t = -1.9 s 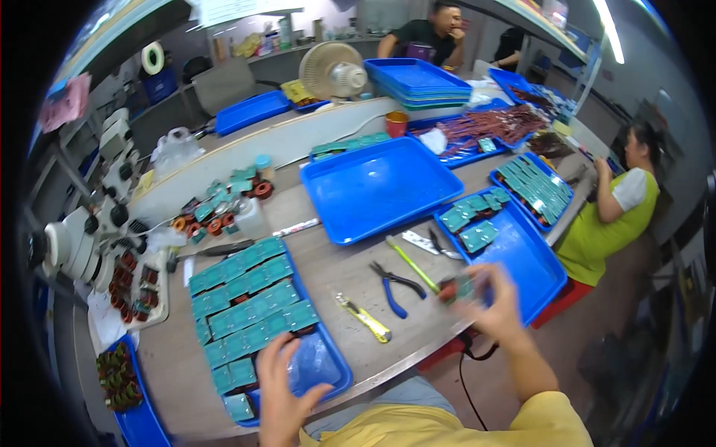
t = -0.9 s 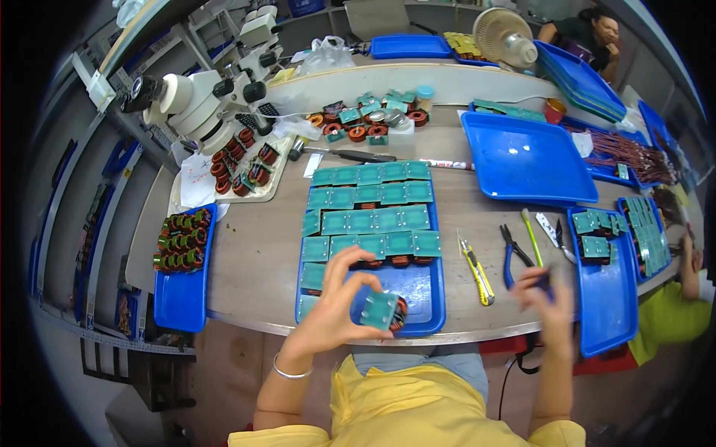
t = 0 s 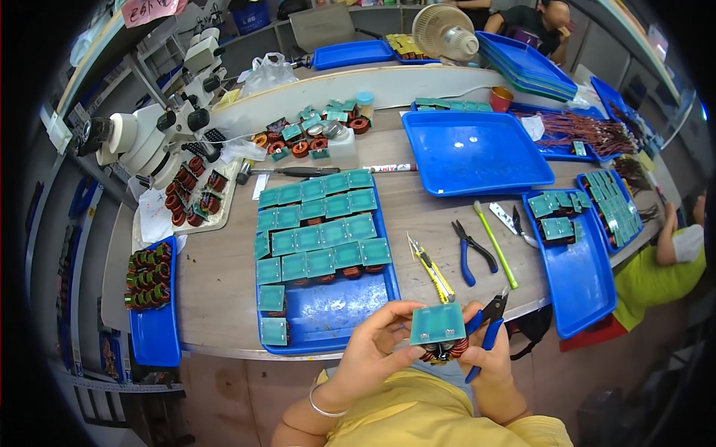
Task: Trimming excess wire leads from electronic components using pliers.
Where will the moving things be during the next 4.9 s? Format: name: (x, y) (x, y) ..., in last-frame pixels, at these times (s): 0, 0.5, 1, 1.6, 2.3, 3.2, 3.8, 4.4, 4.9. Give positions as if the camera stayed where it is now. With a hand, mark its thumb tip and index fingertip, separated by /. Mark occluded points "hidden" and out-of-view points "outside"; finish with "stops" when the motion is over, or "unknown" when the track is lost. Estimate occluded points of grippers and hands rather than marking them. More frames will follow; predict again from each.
blue-handled flush cutters: (488, 324) (497, 355) (481, 356) (482, 365) (459, 349) (460, 353) (451, 362) (454, 367) (449, 345)
copper coil with green board: (437, 329) (439, 326) (431, 320) (430, 327) (395, 329) (410, 338) (421, 341) (421, 348) (427, 329)
left hand: (427, 355)/(425, 305) (422, 338)/(417, 311) (438, 354)/(421, 311) (429, 360)/(420, 318) (427, 363)/(410, 303) (439, 373)/(420, 314) (439, 386)/(423, 317) (443, 392)/(427, 322) (430, 351)/(423, 309)
right hand: (462, 358)/(456, 321) (433, 368)/(469, 333) (424, 360)/(458, 331) (424, 371)/(457, 340) (454, 372)/(465, 324) (457, 373)/(473, 333) (445, 382)/(463, 340) (450, 387)/(465, 347) (444, 357)/(459, 335)

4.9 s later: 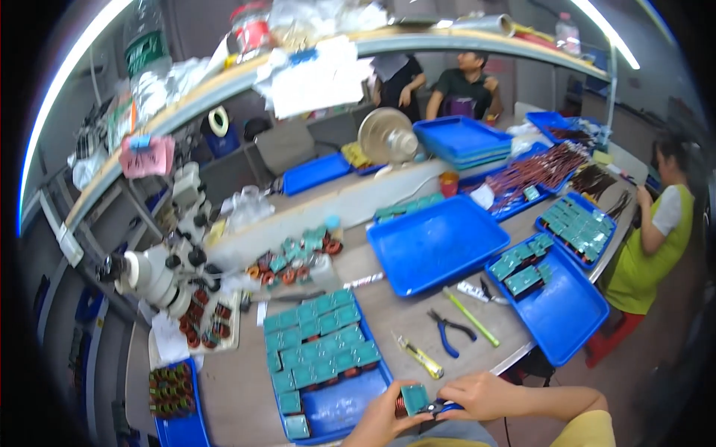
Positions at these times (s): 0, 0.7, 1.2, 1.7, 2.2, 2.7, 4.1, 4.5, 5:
blue-handled flush cutters: (441, 408) (450, 382) (441, 379) (430, 400) (435, 399) (440, 392) (441, 385) (420, 398) hidden
copper coil with green board: (414, 400) (396, 401) (390, 404) (387, 415) (397, 417) (407, 404) (374, 392) (395, 410) (555, 276)
left hand: (428, 417)/(412, 386) (412, 411)/(400, 377) (416, 421)/(399, 383) (419, 439)/(400, 393) (425, 435)/(409, 392) (432, 424)/(417, 383) (402, 409)/(377, 374) (405, 407)/(387, 376) (314, 419)/(294, 390)
right hand: (440, 418)/(447, 398) (451, 381)/(442, 396) (435, 397)/(440, 372) (428, 417)/(438, 384) (434, 416)/(446, 383) (435, 409)/(446, 378) (429, 407)/(435, 385) (407, 421)/(404, 388) (542, 294)/(560, 275)

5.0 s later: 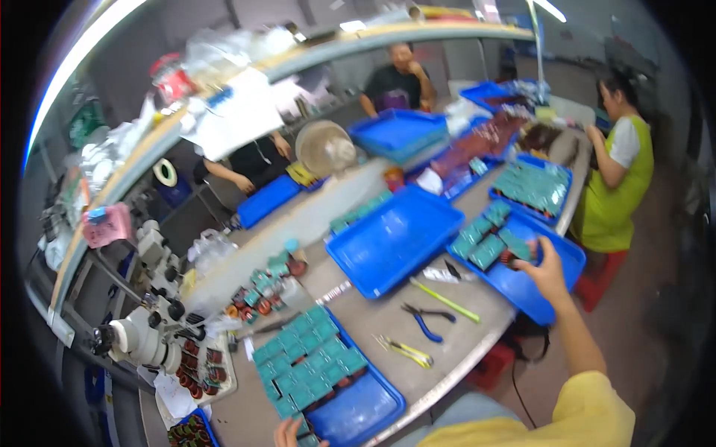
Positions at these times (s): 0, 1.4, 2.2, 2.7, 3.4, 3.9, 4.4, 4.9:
blue-handled flush cutters: hidden (512, 226) (512, 234) (537, 230) (554, 216) (417, 365) (424, 372) hidden
copper coil with green board: (516, 247) (507, 233) (507, 237) (522, 231) (514, 230) stops
copper coil with green board: (307, 440) (307, 440) (307, 440) (307, 440) (307, 440) outside (321, 438) hidden
left hand: (326, 436)/(299, 413) (313, 443)/(306, 428) (315, 442)/(311, 428) (270, 413)/(264, 399) outside outside (341, 424)/(318, 417) (392, 408)/(378, 394)
right hand: (515, 266)/(529, 242) (507, 235)/(516, 223) (504, 240)/(510, 230) (524, 232)/(530, 222) (549, 217)/(556, 206) (411, 370)/(407, 362) (418, 375)/(414, 369) (425, 388)/(425, 382)

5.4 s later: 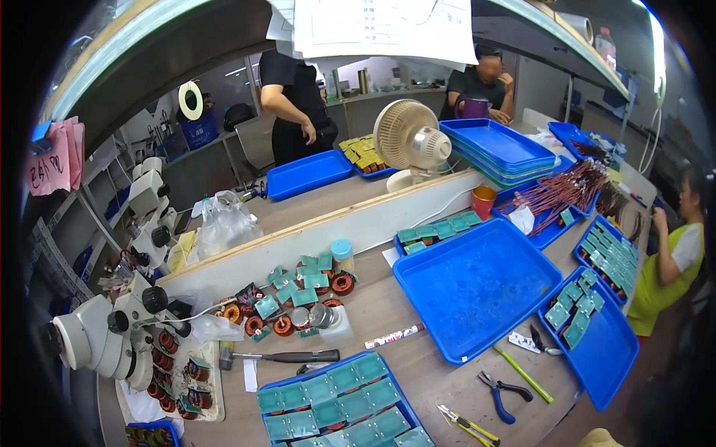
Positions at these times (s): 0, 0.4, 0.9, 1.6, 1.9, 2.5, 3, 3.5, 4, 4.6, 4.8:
blue-handled flush cutters: hidden hidden outside outside outside outside (471, 443) outside outside (492, 429) (505, 425)
left hand: outside outside (172, 405)/(178, 387) outside outside outside outside outside outside outside/(424, 438) outside/(424, 446)
right hand: outside outside outside outside outside outside/(465, 446) outside outside outside outside/(456, 429) outside/(462, 427)

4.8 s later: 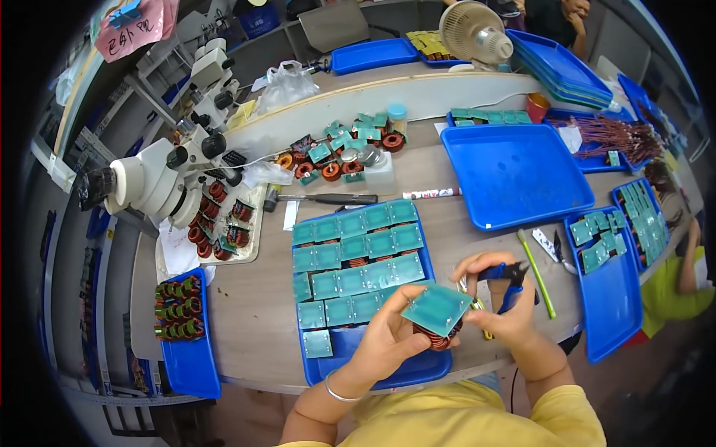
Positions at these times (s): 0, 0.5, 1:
blue-handled flush cutters: (509, 279) (486, 295) (476, 335)
copper coil with green board: (437, 311) (433, 305) (418, 323)
left hand: (434, 337)/(431, 287) (427, 328)/(446, 293) (448, 351)/(419, 295)
right hand: (456, 326)/(470, 267) (447, 324)/(460, 272) (466, 356)/(488, 317)

